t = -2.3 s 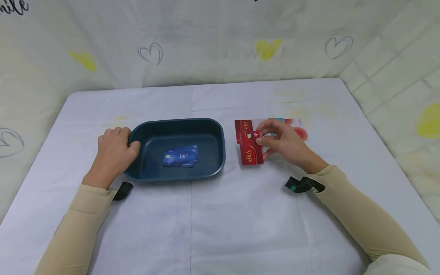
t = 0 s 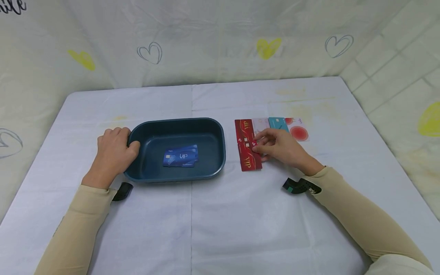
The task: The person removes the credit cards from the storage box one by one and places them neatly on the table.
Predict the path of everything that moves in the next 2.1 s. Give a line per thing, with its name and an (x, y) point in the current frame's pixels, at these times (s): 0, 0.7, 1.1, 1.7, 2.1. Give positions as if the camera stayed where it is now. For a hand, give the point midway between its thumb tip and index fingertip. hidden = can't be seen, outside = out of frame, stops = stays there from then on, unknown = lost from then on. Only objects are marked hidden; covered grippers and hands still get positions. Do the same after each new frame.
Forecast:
right hand: (261, 145) (263, 145) (264, 138) (256, 129) (245, 121)

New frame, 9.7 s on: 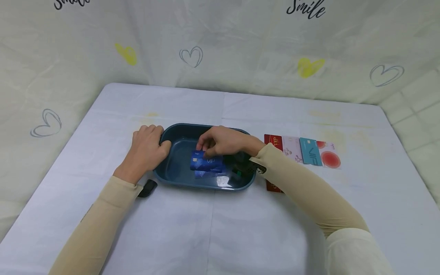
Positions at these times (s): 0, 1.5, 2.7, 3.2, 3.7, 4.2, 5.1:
blue VIP card: (206, 160) (210, 158) (220, 157) (223, 156) (229, 152) (235, 150) (249, 147)
right hand: (207, 154) (213, 148) (225, 147) (230, 146) (237, 141) (246, 138) (263, 137)

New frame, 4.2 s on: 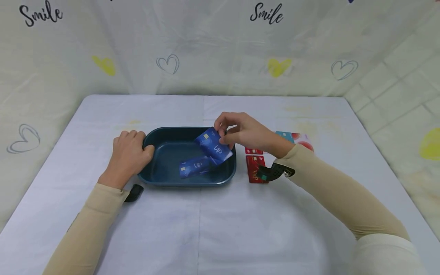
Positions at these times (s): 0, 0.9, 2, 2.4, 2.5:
blue VIP card: (214, 147) (227, 143) (248, 142) (253, 144) (254, 145)
right hand: (224, 134) (239, 132) (262, 133) (268, 136) (269, 137)

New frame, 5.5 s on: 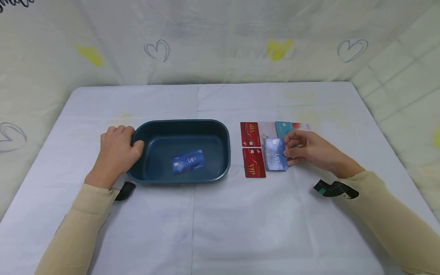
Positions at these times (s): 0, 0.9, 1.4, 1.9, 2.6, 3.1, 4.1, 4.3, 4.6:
right hand: (291, 149) (290, 154) (288, 154) (290, 154) (291, 149) (288, 141) (273, 129) (267, 128) (258, 128)

